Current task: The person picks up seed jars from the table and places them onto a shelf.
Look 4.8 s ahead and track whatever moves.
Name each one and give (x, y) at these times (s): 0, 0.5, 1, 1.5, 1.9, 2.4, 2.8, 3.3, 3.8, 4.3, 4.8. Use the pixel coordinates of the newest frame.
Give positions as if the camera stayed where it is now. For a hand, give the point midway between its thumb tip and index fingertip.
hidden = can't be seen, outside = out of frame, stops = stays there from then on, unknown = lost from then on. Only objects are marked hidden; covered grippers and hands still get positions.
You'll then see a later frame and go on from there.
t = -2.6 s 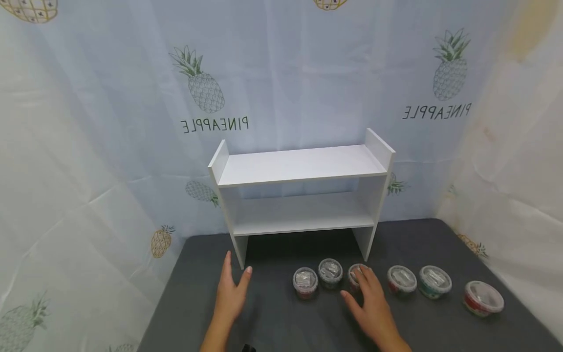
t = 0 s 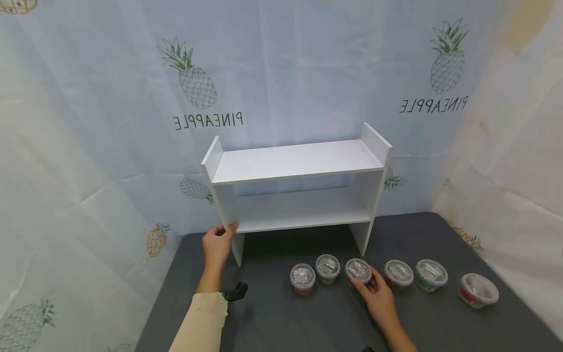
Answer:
small lidded seed jar with dark red label: (358, 272) (358, 272) (358, 272) (362, 269) (364, 247) (356, 215) (349, 205) (350, 201) (347, 195) stops
right hand: (362, 275) (362, 275) (364, 274) (367, 269) (372, 246) (361, 211) (351, 202) (354, 195) (351, 189) stops

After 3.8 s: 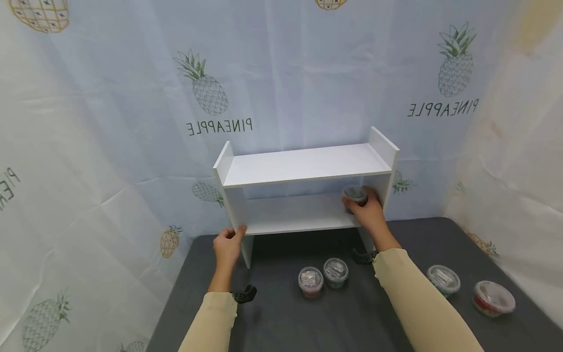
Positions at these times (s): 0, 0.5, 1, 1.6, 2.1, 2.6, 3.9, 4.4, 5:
right hand: (358, 193) (358, 193) (357, 192) (357, 193) (358, 195) (369, 216) (352, 276) (340, 273) (336, 273)

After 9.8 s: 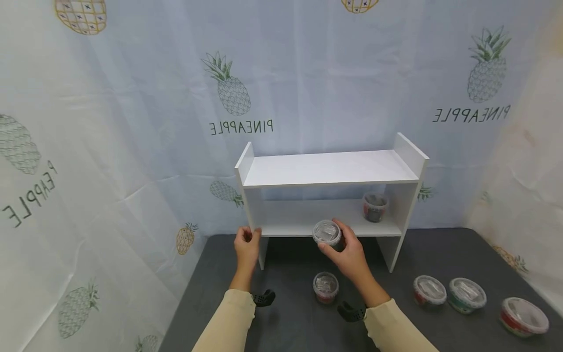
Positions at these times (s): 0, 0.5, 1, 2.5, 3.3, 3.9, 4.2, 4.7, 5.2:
small lidded seed jar with green label: (327, 235) (322, 225) (320, 216) (318, 208) stops
right hand: (328, 233) (323, 221) (319, 212) (318, 203) (330, 204) (339, 231) (337, 260) (331, 282) (327, 284)

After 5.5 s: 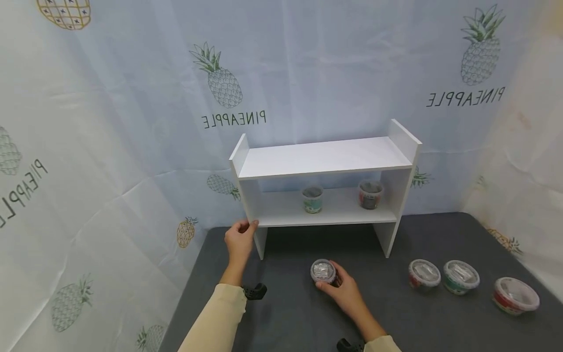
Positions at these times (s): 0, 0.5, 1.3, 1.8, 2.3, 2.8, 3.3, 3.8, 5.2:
small lidded seed jar with bright red label: (323, 274) (323, 274) (297, 235) (282, 223) (274, 213) (268, 204) (265, 202) stops
right hand: (324, 274) (324, 275) (298, 233) (282, 221) (274, 210) (268, 202) (265, 199) (266, 198) (271, 200)

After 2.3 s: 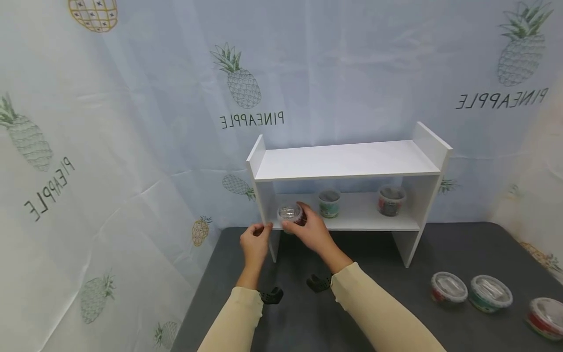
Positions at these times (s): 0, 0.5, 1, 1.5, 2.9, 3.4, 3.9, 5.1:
small lidded seed jar with bright red label: (289, 216) (283, 207) stops
right hand: (289, 213) (283, 204) (280, 201) (281, 200) (286, 202) (316, 249) (415, 270) (487, 292)

